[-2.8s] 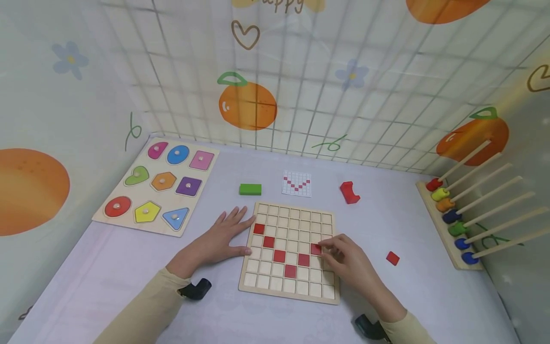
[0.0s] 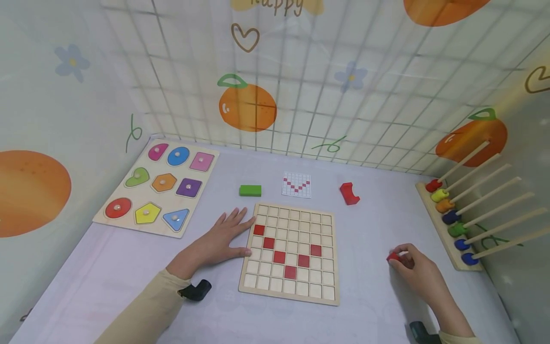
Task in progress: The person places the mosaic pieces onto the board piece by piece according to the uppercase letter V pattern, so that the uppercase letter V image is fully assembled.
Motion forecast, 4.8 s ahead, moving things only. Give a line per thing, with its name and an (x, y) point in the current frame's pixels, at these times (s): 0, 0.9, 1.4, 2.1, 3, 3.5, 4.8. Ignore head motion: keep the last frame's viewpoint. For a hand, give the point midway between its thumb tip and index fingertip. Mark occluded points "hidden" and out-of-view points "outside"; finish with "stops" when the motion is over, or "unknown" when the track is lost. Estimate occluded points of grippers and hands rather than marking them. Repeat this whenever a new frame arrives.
red square mosaic tile: (393, 258) (389, 252) (380, 248) (364, 246) (341, 243) (331, 241) (327, 240)
right hand: (390, 256) (389, 252) (380, 248) (364, 244) (341, 242) (331, 240) (324, 241)

